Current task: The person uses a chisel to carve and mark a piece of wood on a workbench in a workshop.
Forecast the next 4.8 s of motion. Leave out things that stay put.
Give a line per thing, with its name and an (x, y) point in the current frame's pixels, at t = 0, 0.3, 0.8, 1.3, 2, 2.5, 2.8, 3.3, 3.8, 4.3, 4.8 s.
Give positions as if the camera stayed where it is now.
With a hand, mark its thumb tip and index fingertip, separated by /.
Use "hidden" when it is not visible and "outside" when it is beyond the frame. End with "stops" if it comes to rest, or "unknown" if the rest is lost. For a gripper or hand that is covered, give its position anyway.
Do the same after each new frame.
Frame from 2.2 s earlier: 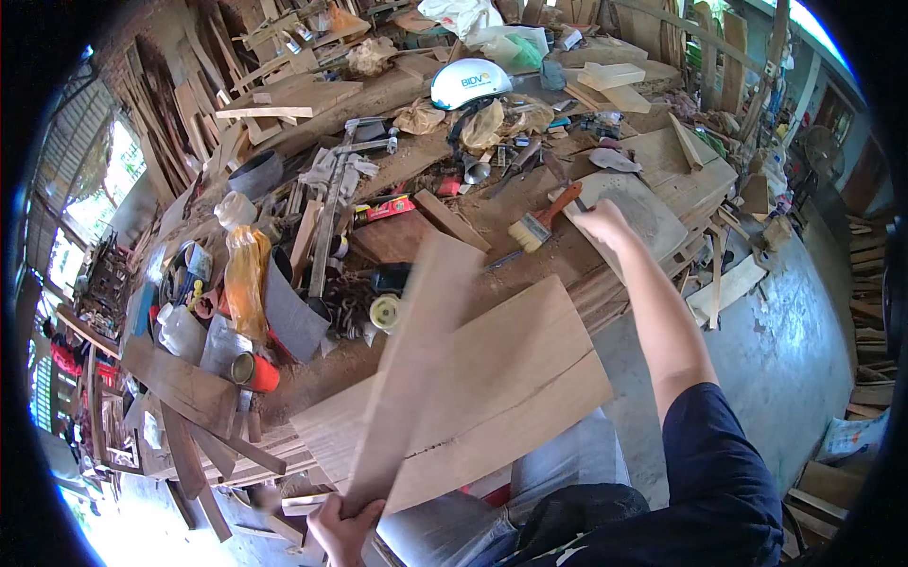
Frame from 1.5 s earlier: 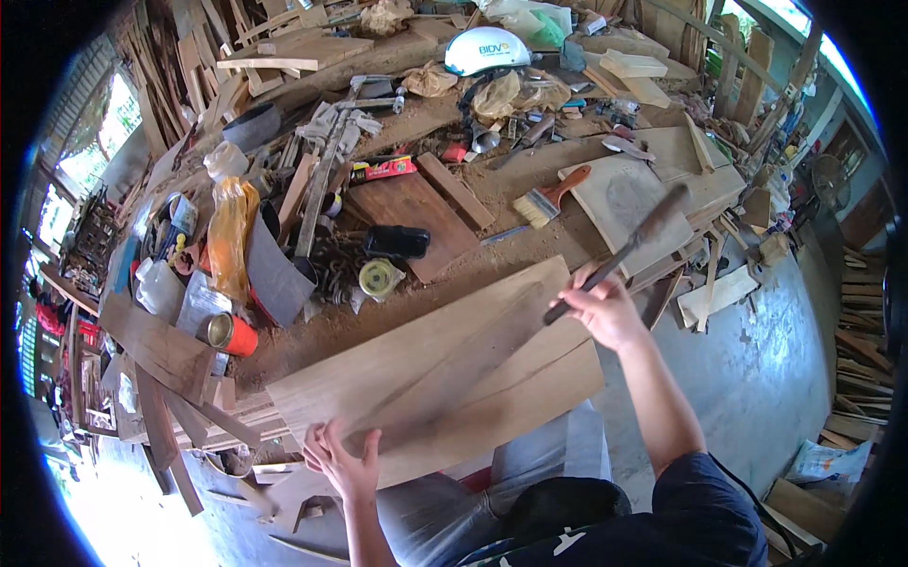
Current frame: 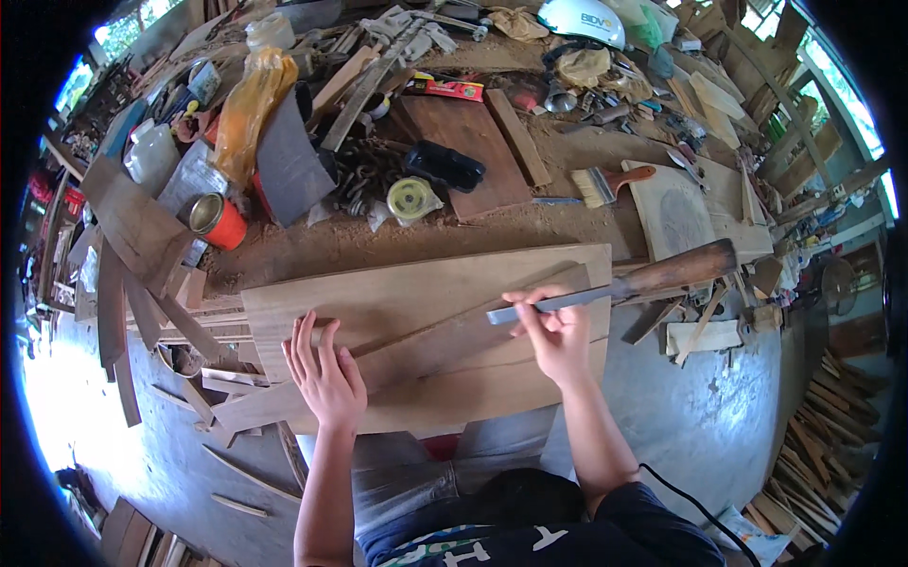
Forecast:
wooden-handled chisel: (616, 289) (666, 306) (694, 292) (689, 302) (699, 309) (644, 307) (660, 311) (630, 311) (657, 300) (684, 305) (685, 294)
long narrow wooden plank: (411, 357) (409, 358) (427, 351) (431, 349) (439, 345) (434, 347) (431, 348) (427, 348) (417, 352) stops
right hand: (521, 306)/(528, 296) (582, 321)/(584, 302) (618, 295)/(620, 294) (623, 297)/(623, 294) (630, 292)/(634, 289) (563, 311)/(567, 308) (582, 307)/(585, 306) (556, 316)/(561, 316) (588, 300)/(589, 300) (615, 288)/(616, 290) (622, 280)/(623, 278)

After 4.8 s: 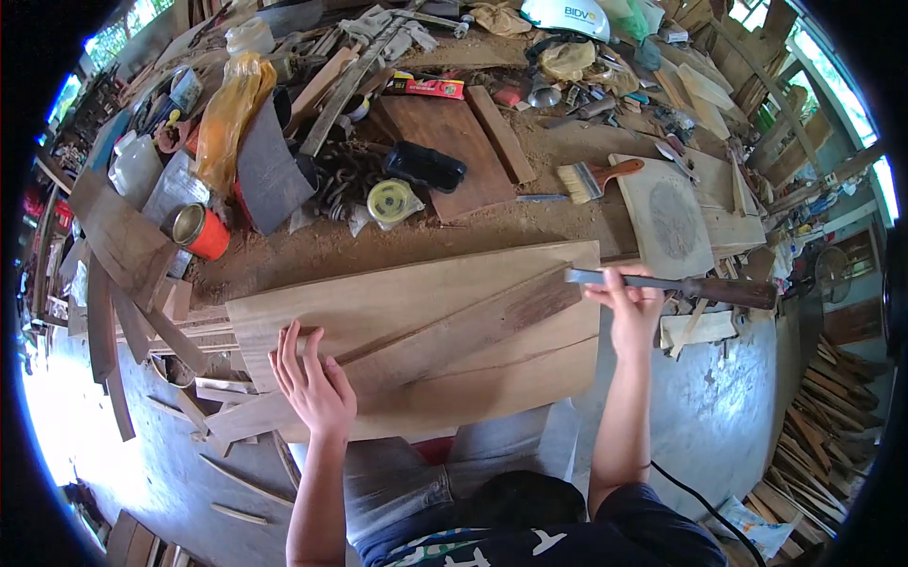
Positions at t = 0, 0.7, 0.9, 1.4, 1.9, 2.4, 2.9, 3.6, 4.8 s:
wooden-handled chisel: (674, 285) (649, 276) (661, 277) (613, 292) (593, 296) (609, 294) (646, 288) (619, 312) (668, 313)
right hand: (608, 273)/(609, 271) (572, 275)/(574, 274) (597, 267)/(596, 270) (530, 298)/(532, 301) (519, 299)/(524, 302) (521, 297)/(526, 295) (568, 281)/(570, 280) (539, 309)/(542, 308) (592, 309)/(597, 305)

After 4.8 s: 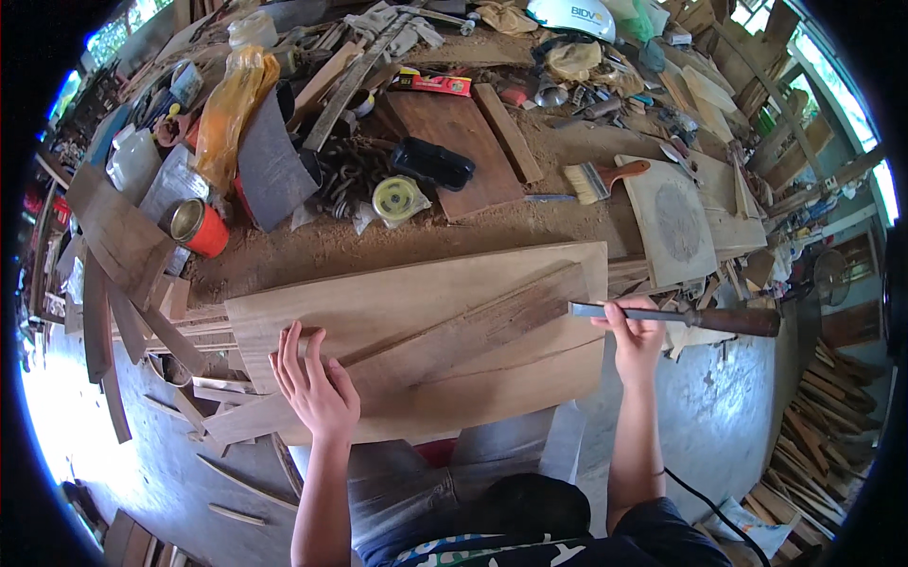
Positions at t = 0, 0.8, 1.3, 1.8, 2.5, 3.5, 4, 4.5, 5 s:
wooden-handled chisel: (677, 316) (648, 335) (652, 328) (634, 340) (618, 333) (604, 327) (591, 330) (589, 323) (595, 306)
right hand: (601, 311)/(606, 307) (557, 331)/(561, 327) (572, 324)/(575, 324) (555, 335)/(560, 330) (526, 334)/(531, 332) (518, 324)/(524, 320) (506, 322)/(515, 318) (505, 317)/(512, 309) (521, 305)/(528, 303)

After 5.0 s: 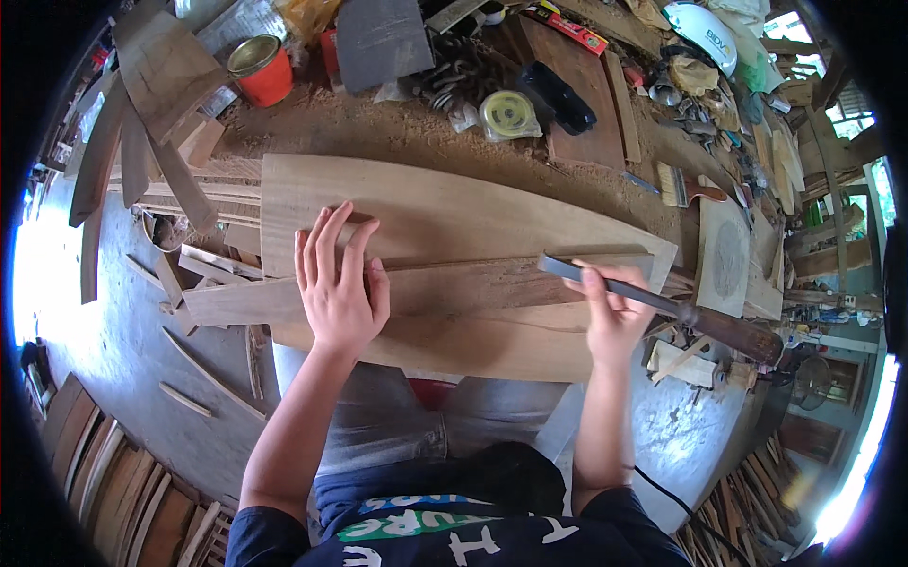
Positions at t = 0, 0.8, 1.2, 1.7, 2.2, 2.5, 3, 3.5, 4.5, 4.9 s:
wooden-handled chisel: (664, 303) (628, 325) (625, 326) (638, 343) (626, 337) (662, 340) (648, 349) (672, 358) (663, 348) (681, 347)
right hand: (597, 272)/(602, 274) (539, 289)/(547, 287) (544, 296)/(553, 293) (553, 298)/(565, 294) (547, 299)/(553, 298) (590, 306)/(596, 304) (564, 310)/(572, 307) (606, 317)/(613, 315) (590, 312)/(595, 312) (614, 311)/(619, 311)

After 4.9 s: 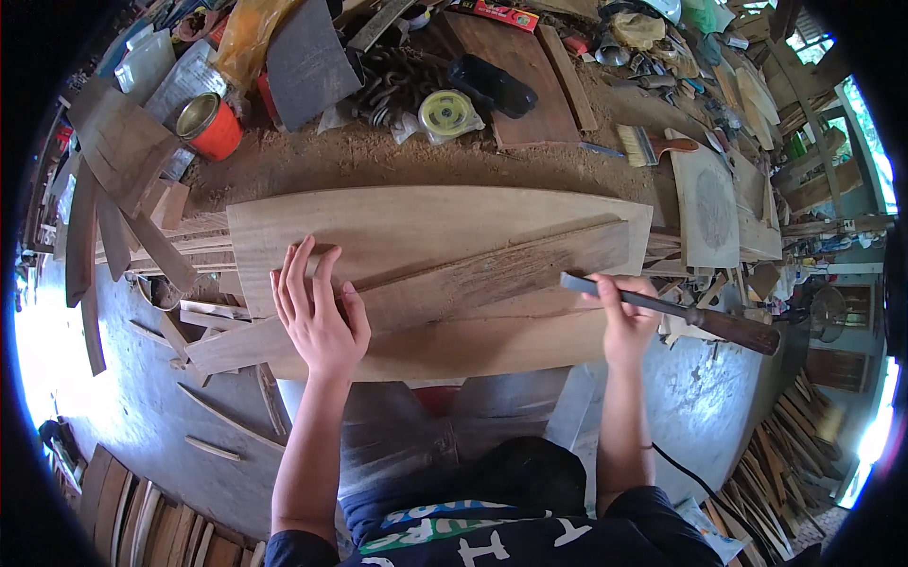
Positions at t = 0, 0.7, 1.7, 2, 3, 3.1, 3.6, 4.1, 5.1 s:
wooden-handled chisel: (672, 309) (650, 316) (671, 310) (675, 311) (670, 280) (636, 292) (636, 299) (637, 292) (684, 250)
long narrow wooden plank: (414, 293) (418, 297) (404, 302) (417, 297) (459, 269) (457, 270) (444, 273) stops
left hand: (341, 288)/(332, 250) (340, 287)/(332, 250) (298, 364)/(262, 332) (310, 353)/(272, 311) (367, 333)/(323, 297) (365, 334)/(321, 298) (370, 333)/(326, 298) (372, 332)/(328, 297) (377, 331)/(334, 296)
right hand: (595, 285)/(601, 285) (574, 292)/(579, 292) (592, 273)/(598, 275) (601, 273)/(605, 273) (574, 260)/(578, 260) (537, 275)/(542, 274) (541, 269)/(548, 269) (540, 257)/(543, 261) (586, 217)/(590, 222)

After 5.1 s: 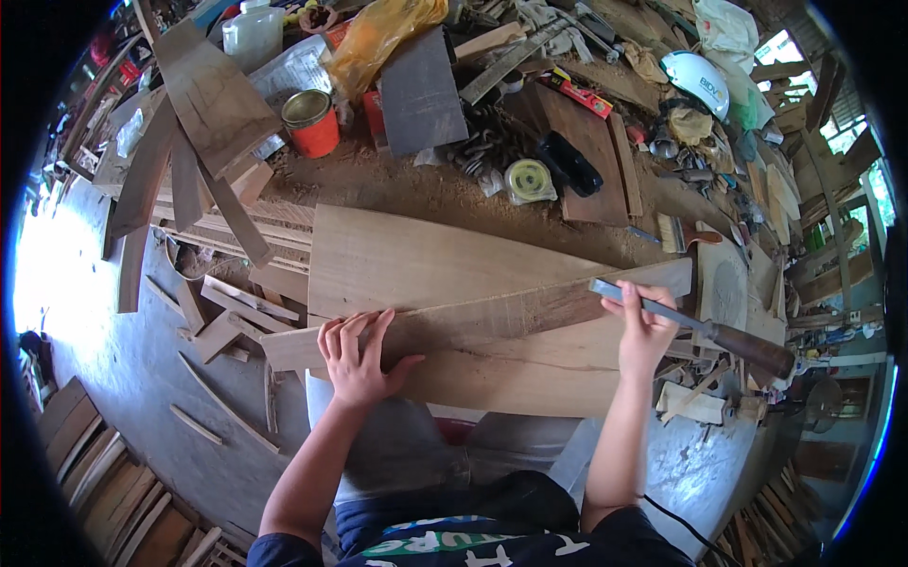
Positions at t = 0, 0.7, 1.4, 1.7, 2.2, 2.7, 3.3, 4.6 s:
wooden-handled chisel: (695, 325) (669, 310) (654, 319) (658, 313) (647, 311) (664, 322) (667, 321) (663, 343)
long narrow wooden plank: (487, 318) (483, 313) (483, 311) (484, 307) (462, 296) (487, 319) (485, 316) (482, 312)
left hand: (417, 354)/(388, 313) (420, 350)/(392, 307) (417, 343)/(390, 304) (416, 344)/(388, 306) (398, 349)/(376, 307) (412, 355)/(385, 315) stops
right hand: (621, 288)/(622, 292) (610, 281)/(612, 287) (590, 283)/(595, 297) (591, 285)/(598, 292) (567, 292)/(575, 295) (576, 297)/(581, 305) (583, 289)/(587, 294) (578, 316)/(583, 323)

